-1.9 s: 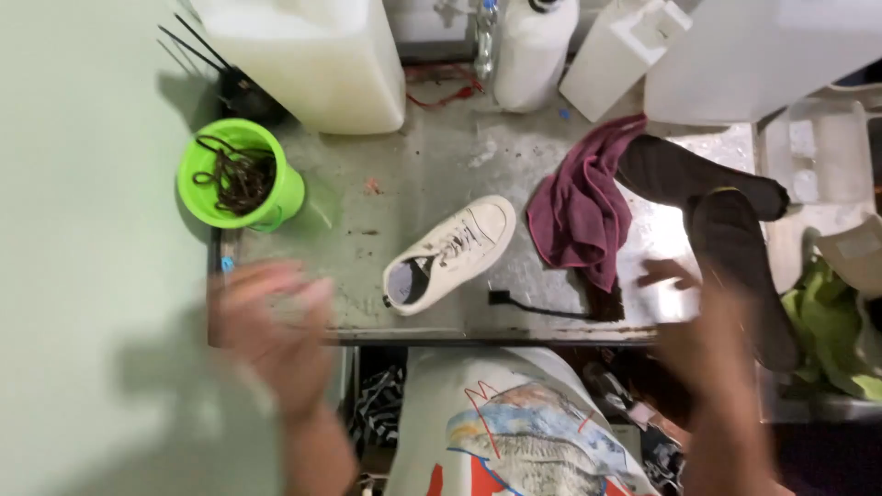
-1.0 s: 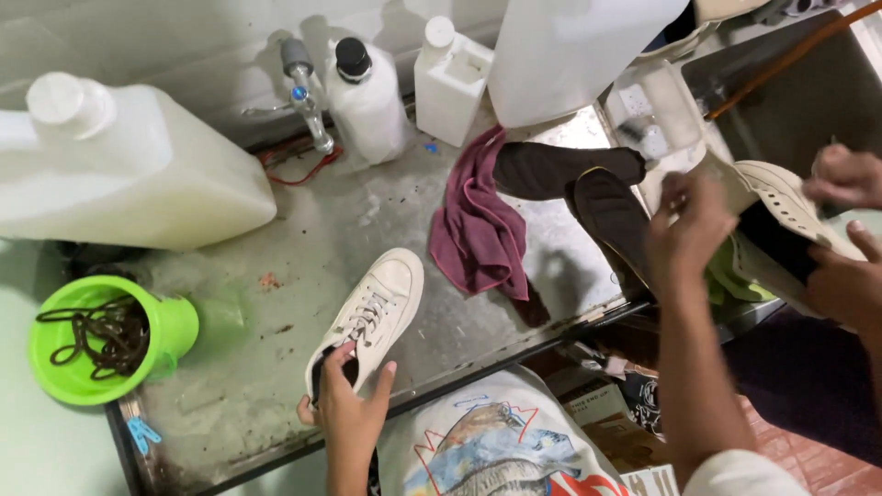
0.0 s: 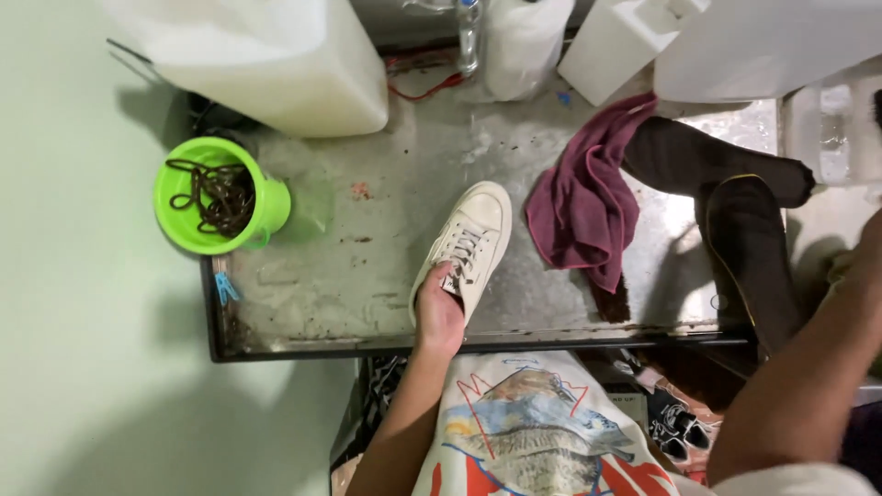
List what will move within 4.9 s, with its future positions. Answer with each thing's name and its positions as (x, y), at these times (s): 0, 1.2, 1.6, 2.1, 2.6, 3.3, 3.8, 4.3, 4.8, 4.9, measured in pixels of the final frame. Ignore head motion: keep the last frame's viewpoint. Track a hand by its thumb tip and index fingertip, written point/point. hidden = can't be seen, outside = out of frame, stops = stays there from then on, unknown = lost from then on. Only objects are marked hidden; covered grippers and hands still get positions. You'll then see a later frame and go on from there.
white lace-up sneaker: (464, 254) (480, 259) (468, 260) (458, 263) (453, 268) (450, 259) (451, 260) (456, 266) (459, 273) (460, 272)
black toothbrush: hidden (511, 269) (524, 249) (538, 248) (533, 235) (559, 221) (558, 223) outside (867, 144) (824, 154)
left hand: (446, 259)/(455, 248) (439, 276)/(457, 266) (427, 291)/(447, 273) (462, 298)/(477, 301) (449, 284)/(452, 272) (444, 276)/(451, 269) (447, 279)/(449, 269) (451, 296)/(450, 285) (455, 304)/(462, 337) (460, 304)/(464, 322)
right hand: (840, 217)/(837, 200) (525, 271)/(545, 262) (528, 262)/(542, 258) (538, 245)/(553, 241) (543, 235)/(553, 240) (561, 227)/(572, 233) (564, 228)/(581, 233) outside (859, 180)/(856, 164) (831, 182)/(825, 186)

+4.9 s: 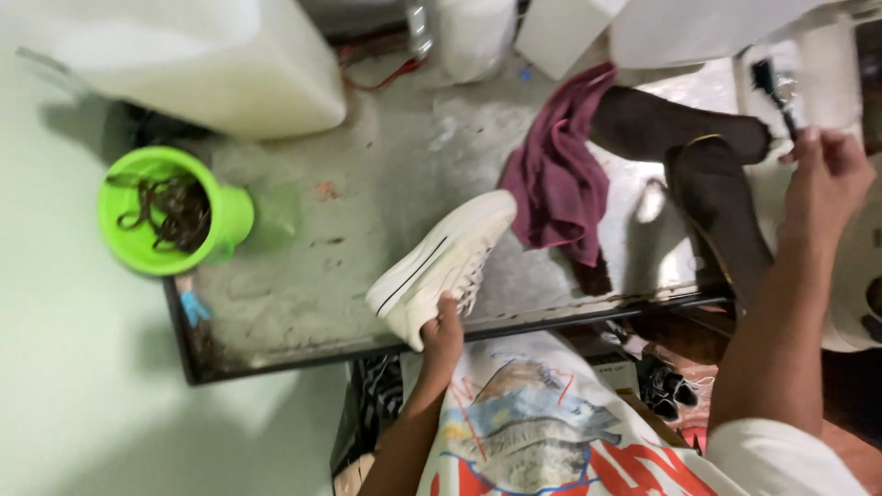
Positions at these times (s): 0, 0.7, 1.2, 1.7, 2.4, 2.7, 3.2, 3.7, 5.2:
black toothbrush: (783, 110) (489, 271) (508, 253) (500, 267) (480, 279) (483, 264) (537, 215) (537, 217) hidden
left hand: (444, 298)/(451, 315) (462, 298)/(455, 277) (469, 298)/(455, 274) (467, 298)/(456, 273) (465, 298)/(455, 273) (469, 299)/(455, 273) (473, 304)/(455, 278) (468, 302)/(459, 281) (423, 234)/(439, 234)
right hand: (792, 138)/(786, 142) (509, 259)/(519, 256) (504, 267)/(511, 263) (507, 267)/(515, 264) (499, 260)/(510, 257) (501, 250)/(513, 250) (546, 218)/(556, 224) (543, 216)/(560, 215) unknown

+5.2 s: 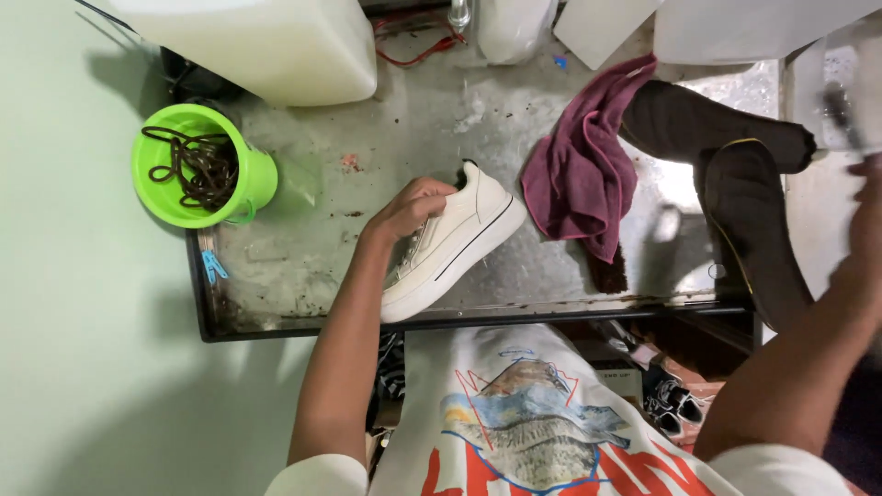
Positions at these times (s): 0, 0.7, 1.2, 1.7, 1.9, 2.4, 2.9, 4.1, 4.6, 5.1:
white lace-up sneaker: (449, 241) (447, 244) (448, 245) (449, 247) (450, 248) (451, 251) (448, 254) (457, 270) stops
black toothbrush: hidden (527, 197) (519, 208) (487, 241) (515, 214) (510, 219) (476, 246) (520, 211) (495, 245) (472, 283)
left hand: (436, 213)/(452, 214) (453, 199)/(471, 187) (464, 202)/(479, 192) (463, 203)/(478, 182) (463, 203)/(478, 183) (468, 201)/(482, 180) (472, 183)/(482, 184) (480, 185)/(483, 199) (476, 184)/(477, 187) (488, 193)/(487, 186)

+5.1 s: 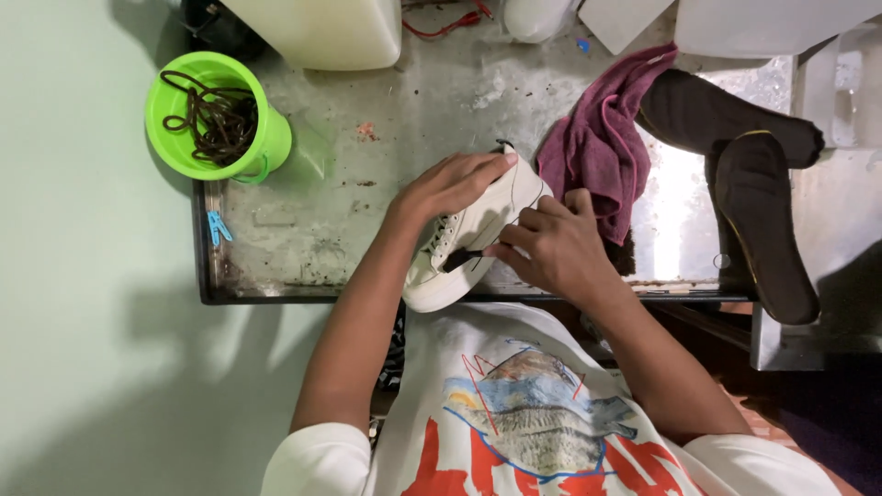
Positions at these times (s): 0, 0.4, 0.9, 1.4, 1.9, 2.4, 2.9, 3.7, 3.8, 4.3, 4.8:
white lace-up sneaker: (473, 231) (480, 228) (479, 226) (457, 204) (448, 196) (441, 175) stops
black toothbrush: (488, 252) (504, 242) (543, 201) (820, 146) (861, 143) (732, 164) (529, 157) (537, 177) (533, 184) (536, 170) (520, 142)
left hand: (516, 155)/(509, 157) (514, 169)/(507, 156) (508, 172)/(509, 155) (492, 167)/(494, 167) (478, 168)/(479, 162) (472, 139)/(436, 144) (475, 147)/(463, 169) (479, 148)/(464, 171) (480, 148)/(459, 173) (476, 148)/(454, 174) (474, 115)/(470, 142)
right hand: (503, 237)/(522, 233) (511, 242)/(523, 239) (543, 213)/(555, 211) (814, 152)/(813, 158) (881, 163)/(876, 147) (745, 166)/(743, 168) (538, 155)/(541, 158) (550, 174)/(555, 180) (545, 178)/(551, 184) (543, 174)/(547, 178) (536, 137)/(540, 141)

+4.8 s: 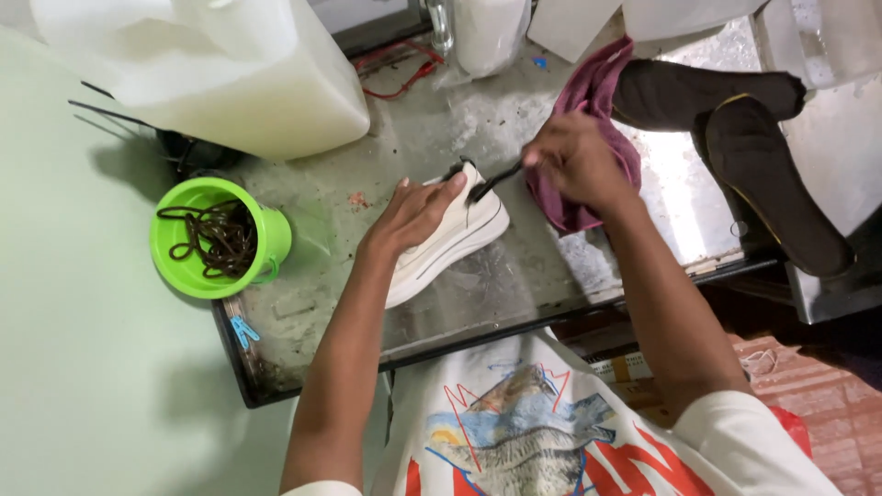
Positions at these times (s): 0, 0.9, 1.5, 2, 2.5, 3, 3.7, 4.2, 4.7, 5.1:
white lace-up sneaker: (440, 238) (438, 234) (442, 234) (440, 235) (431, 254) (428, 247) (429, 247) (432, 240) (435, 235) (459, 216)
black toothbrush: (507, 174) (503, 167) (510, 159) (510, 164) (454, 235) (490, 193) (475, 238) (522, 202) (667, 165) (876, 52)
left hand: (458, 173)/(459, 188) (450, 157)/(455, 189) (454, 160)/(452, 188) (449, 157)/(461, 190) (438, 150)/(457, 193) (441, 159)/(454, 191) (440, 166)/(456, 192) (451, 207)/(452, 199) (416, 250)/(406, 238) (460, 251)/(434, 222)
right hand: (521, 165)/(526, 168) (517, 160)/(519, 165) (518, 159)/(519, 163) (515, 167)/(519, 167) (483, 220)/(482, 216) (511, 191)/(511, 193) (496, 217)/(496, 217) (540, 204)/(541, 203) (697, 161)/(694, 159) outside

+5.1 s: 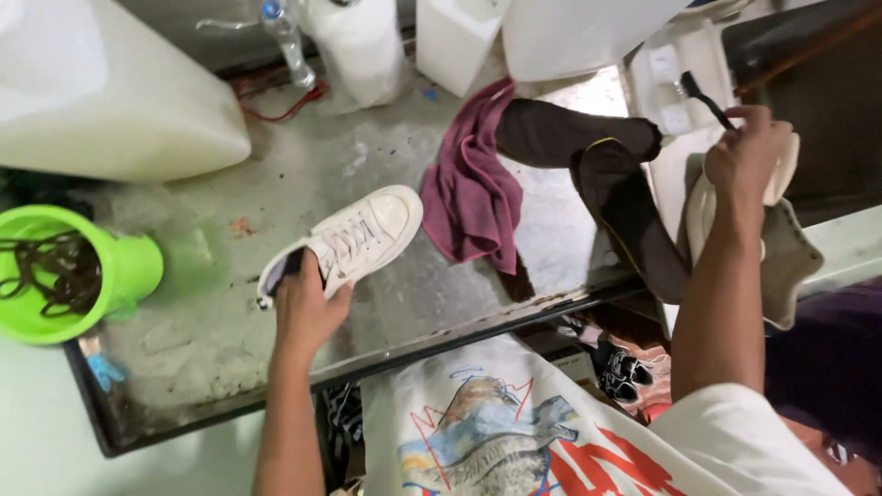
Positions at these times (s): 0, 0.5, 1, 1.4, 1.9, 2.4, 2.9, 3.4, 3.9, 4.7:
white lace-up sneaker: (345, 245) (365, 253) (374, 269) (373, 272) (373, 269) (373, 264) (372, 266) (369, 264) (366, 268) (366, 270)
black toothbrush: (712, 106) (699, 94) (456, 232) (407, 270) (395, 260) (397, 259) (417, 247) (387, 303) (409, 256) (423, 268)
left hand: (345, 282)/(319, 251) (350, 292)/(328, 262) (360, 274)/(351, 269) (329, 260)/(341, 263) (324, 264)/(343, 260) (324, 270)/(348, 267) (321, 257)/(339, 259) (315, 253)/(328, 250) (315, 253)/(328, 253) (324, 256)/(323, 257)
right hand: (739, 141)/(734, 112) (708, 131)/(704, 117) (475, 223)/(484, 219) (416, 260)/(425, 256) (416, 252)/(419, 252) (414, 250)/(420, 251) (429, 248)/(436, 250) (400, 287)/(410, 281) (414, 268)/(426, 264) (437, 256)/(448, 253)

